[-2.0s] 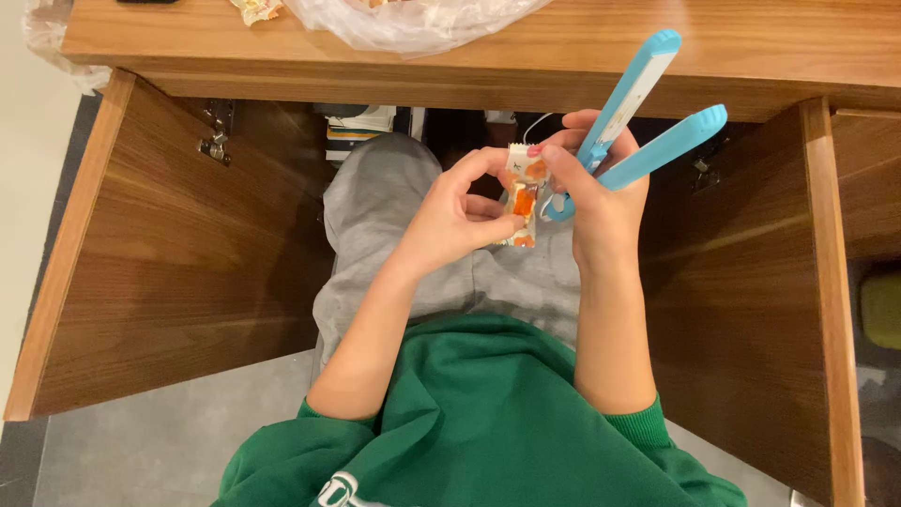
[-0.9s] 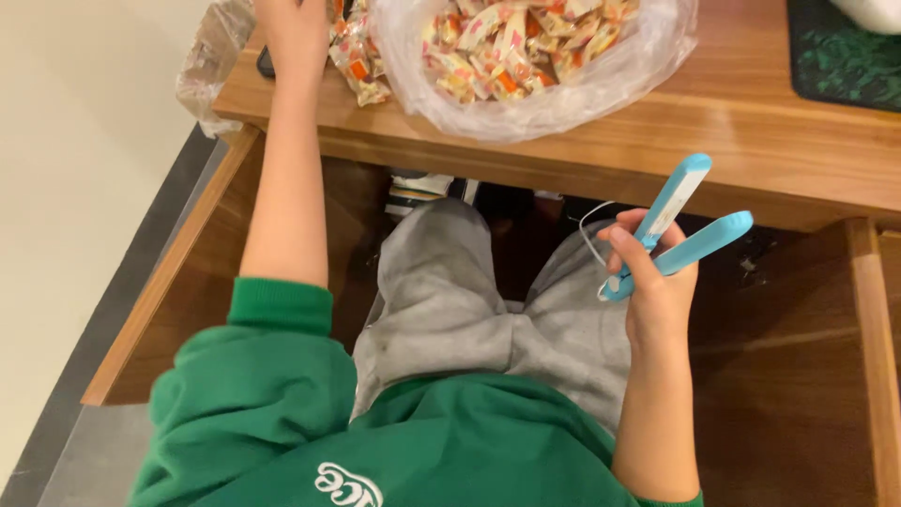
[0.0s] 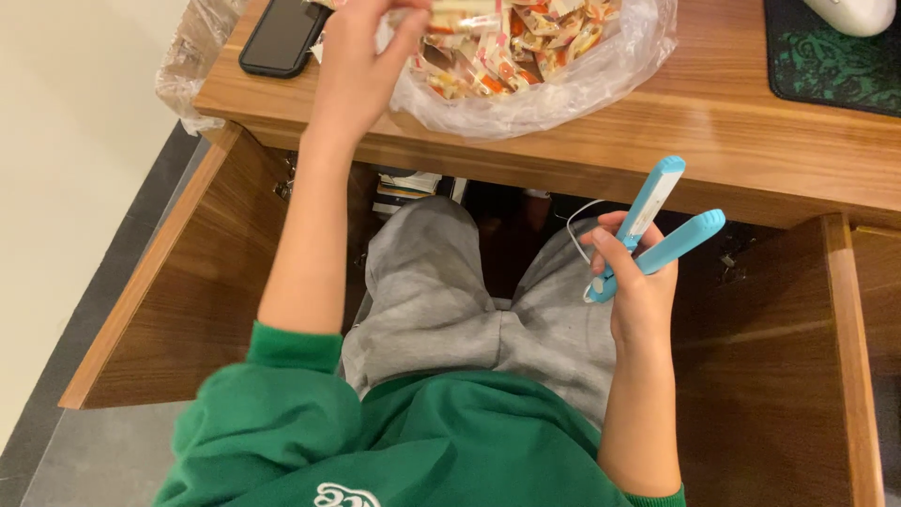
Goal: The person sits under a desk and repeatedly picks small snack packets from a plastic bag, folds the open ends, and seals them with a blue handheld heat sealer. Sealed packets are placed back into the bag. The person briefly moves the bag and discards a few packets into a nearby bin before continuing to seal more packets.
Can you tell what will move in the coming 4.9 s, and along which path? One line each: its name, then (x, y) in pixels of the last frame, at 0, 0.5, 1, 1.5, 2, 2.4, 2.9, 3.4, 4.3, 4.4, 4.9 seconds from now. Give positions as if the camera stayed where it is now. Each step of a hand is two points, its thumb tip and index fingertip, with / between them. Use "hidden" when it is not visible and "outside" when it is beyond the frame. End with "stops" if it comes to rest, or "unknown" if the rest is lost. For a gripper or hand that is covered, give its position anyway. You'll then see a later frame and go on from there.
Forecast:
blue handheld heat sealer: (645, 242) (655, 233) (618, 235) (623, 236) (584, 243) (598, 237) (575, 241) (578, 238) (628, 240) (629, 239) (597, 237)
orange and white snack packet: (459, 17) (572, 247) (541, 260) (539, 258) (533, 256) (539, 253) (514, 232) (514, 237) (551, 264) (546, 262) (523, 267)
left hand: (421, 11)/(431, 11) (551, 251)/(549, 244) (540, 243)/(536, 228) (541, 236)/(535, 224) (522, 232)/(522, 218) (534, 253)/(516, 215) (514, 231)/(495, 202) (522, 241)/(505, 197) (508, 231)/(496, 204) (500, 224)/(492, 209) (534, 249)/(535, 240)
right hand: (595, 234)/(602, 222) (594, 223)/(622, 198) (558, 233)/(588, 205) (560, 233)/(588, 210) (530, 259)/(544, 223) (535, 253)/(559, 210) (519, 261)/(545, 226) (517, 263)/(540, 232) (566, 243)/(594, 216) (567, 243)/(594, 217) (545, 242)/(568, 221)

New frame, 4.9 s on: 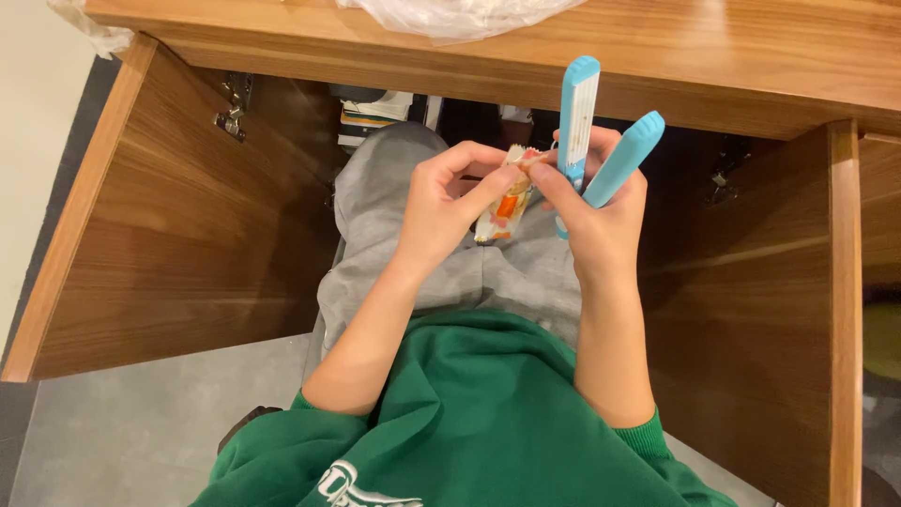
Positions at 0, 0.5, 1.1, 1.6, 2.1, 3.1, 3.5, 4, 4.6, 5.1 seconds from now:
blue handheld heat sealer: (591, 158) (616, 164) (602, 161) (614, 161) (580, 165) (547, 175) (549, 173) (563, 166) (552, 173) (534, 189)
orange and white snack packet: (508, 197) (511, 193) (506, 190) (509, 194) (485, 191) (494, 214) (495, 210) (508, 199) (501, 209) (489, 233)
left hand: (520, 176)/(521, 165) (509, 160)/(510, 160) (497, 153)/(503, 162) (520, 161)/(510, 169) (509, 164)/(497, 168) (527, 190)/(517, 181) (529, 186)/(521, 171) (524, 200)/(518, 170) (517, 181)/(512, 156) (506, 169)/(503, 188)
right hand: (532, 166)/(558, 140) (547, 155)/(582, 135) (533, 160)/(566, 134) (541, 157)/(578, 134) (620, 135)/(546, 159) (587, 141)/(544, 214) (592, 139)/(546, 210) (612, 136)/(558, 207) (603, 146)/(556, 212) (575, 153)/(543, 223)

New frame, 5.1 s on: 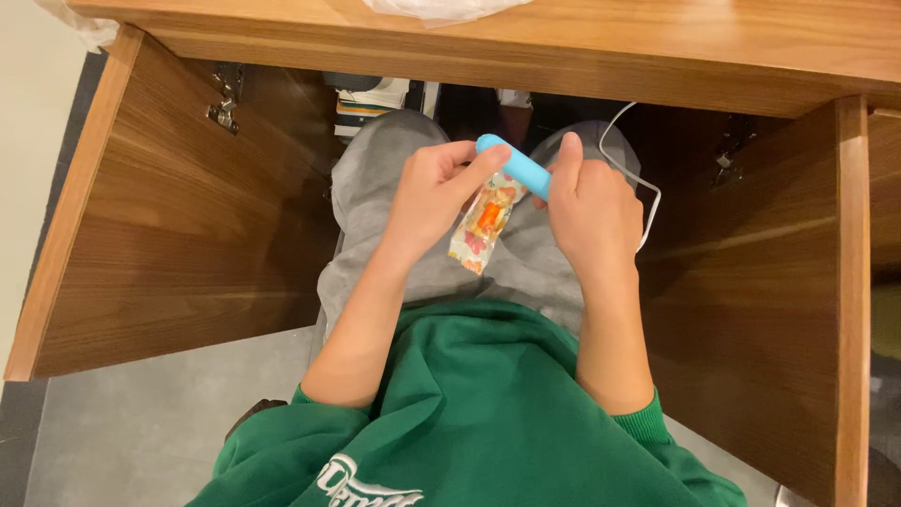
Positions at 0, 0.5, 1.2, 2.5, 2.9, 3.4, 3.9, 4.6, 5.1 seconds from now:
blue handheld heat sealer: (532, 175) (533, 173) (532, 171) (530, 176) (530, 175) (532, 175) (580, 141) (583, 149) (588, 151)
orange and white snack packet: (487, 221) (487, 222) (486, 219) (484, 222) (484, 221) (484, 223) (489, 195) (466, 179) (285, 29)
left hand: (503, 155)/(501, 175) (499, 152)/(495, 173) (499, 148)/(498, 168) (496, 154)/(495, 177) (497, 152)/(496, 177) (508, 163)/(509, 168) (509, 182)/(504, 134) (477, 142)/(480, 132) outside
right hand: (574, 136)/(542, 209) (575, 135)/(539, 210) (576, 132)/(540, 206) (573, 138)/(536, 213) (574, 136)/(537, 211) (575, 137)/(540, 211) (632, 120)/(563, 169) (633, 127)/(567, 176) (636, 123)/(568, 175)

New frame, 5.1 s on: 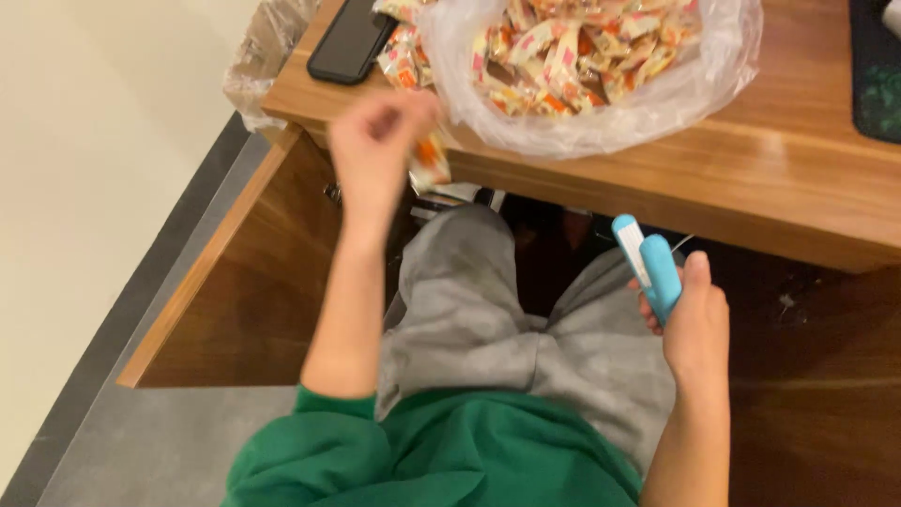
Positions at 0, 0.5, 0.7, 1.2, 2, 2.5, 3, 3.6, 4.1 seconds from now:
blue handheld heat sealer: (652, 272) (647, 271) (638, 273) (658, 267) (702, 273) (683, 271) (630, 288) stops
orange and white snack packet: hidden hidden hidden outside (602, 291) (590, 295) (579, 321) stops
left hand: (432, 105)/(436, 105) outside (555, 38)/(541, 41) (537, 16)/outside (617, 276)/(614, 269) (604, 274)/(599, 272) (608, 300)/(600, 299) stops
right hand: (700, 256)/(631, 289) (690, 259)/(626, 290) (684, 258)/(619, 290) (713, 250)/(631, 280) (625, 269)/(661, 241) (699, 266)/(643, 255) (668, 256)/(631, 323) (664, 257)/(636, 330) (671, 268)/(633, 327)

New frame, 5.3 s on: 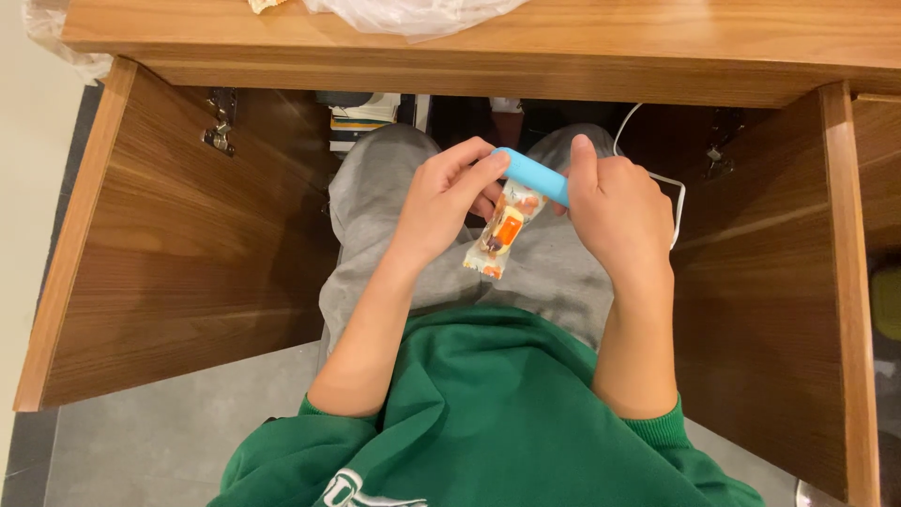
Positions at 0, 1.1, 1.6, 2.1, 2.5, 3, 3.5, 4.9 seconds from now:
blue handheld heat sealer: (546, 182) (544, 182) (544, 183) (536, 164) (530, 72) (525, 108) (582, 78) (602, 94)
orange and white snack packet: (504, 230) (503, 232) (503, 231) (498, 215) (485, 126) (480, 156) (486, 137) hidden
left hand: (509, 158)/(510, 175) (505, 160)/(506, 176) (506, 159)/(505, 176) (498, 138)/(501, 156) (487, 40)/(487, 68) (484, 78)/(482, 109) (497, 126)/(494, 95) outside
right hand: (584, 144)/(561, 218) (581, 146)/(557, 219) (581, 147)/(556, 218) (573, 123)/(555, 196) (577, 31)/(541, 121) (569, 71)/(537, 155) (637, 46)/(553, 113) (663, 51)/(571, 113)

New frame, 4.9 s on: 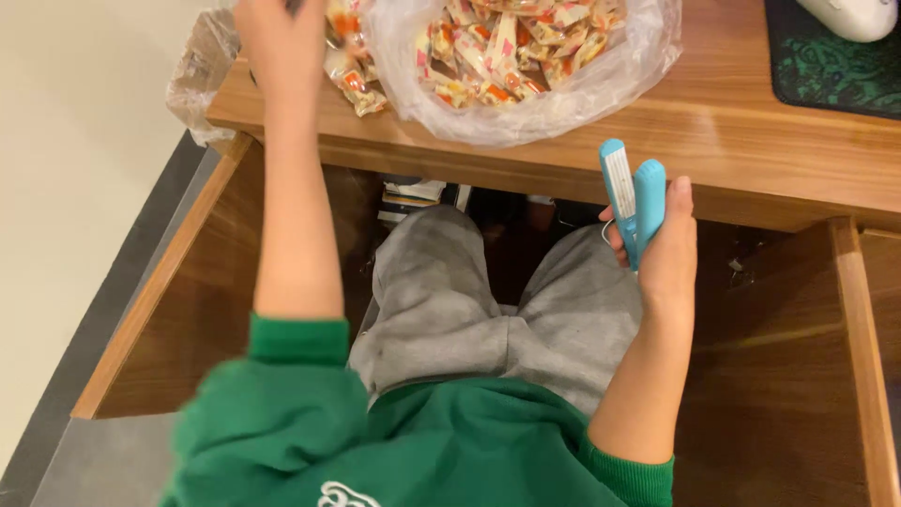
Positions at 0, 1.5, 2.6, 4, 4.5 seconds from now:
blue handheld heat sealer: (633, 206) (633, 198) (648, 200) (573, 222) (573, 221)
orange and white snack packet: hidden (546, 184) (551, 233) (533, 259) (531, 256)
left hand: outside/(343, 5) (548, 196)/(533, 160) (556, 213)/(554, 209) (550, 230)/(549, 233) (538, 211)/(533, 208)
right hand: (686, 180)/(606, 217) (610, 202)/(591, 186) (569, 208)/(604, 178) (613, 183)/(572, 250) (618, 189)/(571, 250)

